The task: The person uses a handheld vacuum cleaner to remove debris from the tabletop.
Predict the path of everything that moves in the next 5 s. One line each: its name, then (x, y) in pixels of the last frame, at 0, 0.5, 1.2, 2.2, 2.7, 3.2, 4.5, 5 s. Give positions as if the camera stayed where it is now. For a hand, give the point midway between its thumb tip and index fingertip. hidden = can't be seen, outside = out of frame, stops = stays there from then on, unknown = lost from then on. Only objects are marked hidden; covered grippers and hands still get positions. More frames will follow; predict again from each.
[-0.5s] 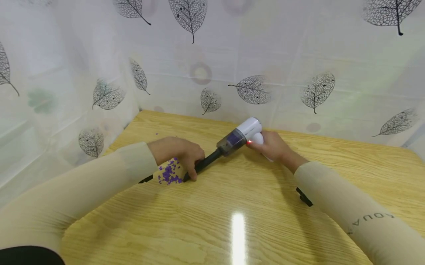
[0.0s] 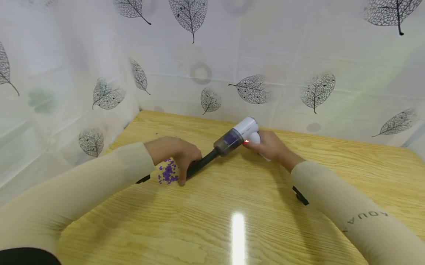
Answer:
left hand: (187, 176) (183, 172) (188, 171) (184, 166) (196, 167) (194, 169) (186, 170) (187, 165)

